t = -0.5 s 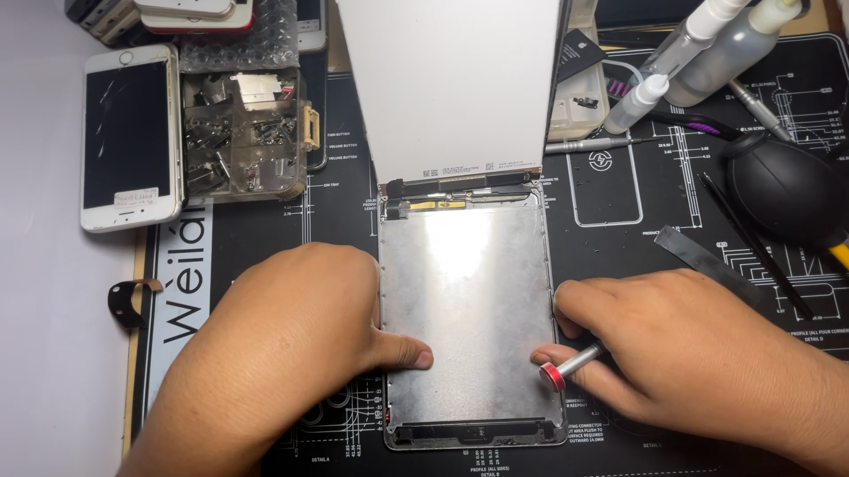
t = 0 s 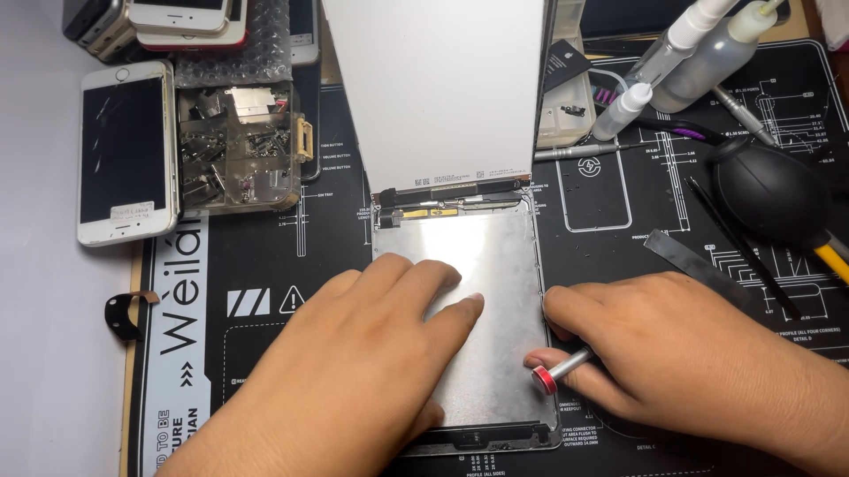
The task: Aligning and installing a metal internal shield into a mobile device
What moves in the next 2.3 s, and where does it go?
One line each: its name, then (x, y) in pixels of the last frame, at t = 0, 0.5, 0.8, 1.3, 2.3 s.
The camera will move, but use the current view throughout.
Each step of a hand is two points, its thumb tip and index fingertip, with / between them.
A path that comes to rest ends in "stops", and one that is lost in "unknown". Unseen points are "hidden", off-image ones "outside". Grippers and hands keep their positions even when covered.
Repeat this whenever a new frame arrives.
left hand: (424, 414)/(470, 306) (389, 404)/(464, 281) (377, 379)/(456, 276) (444, 412)/(486, 280) (427, 410)/(486, 288)
right hand: (532, 363)/(581, 344) (533, 361)/(585, 345) (534, 354)/(582, 345) (538, 350)/(576, 339) (544, 379)/(587, 346)

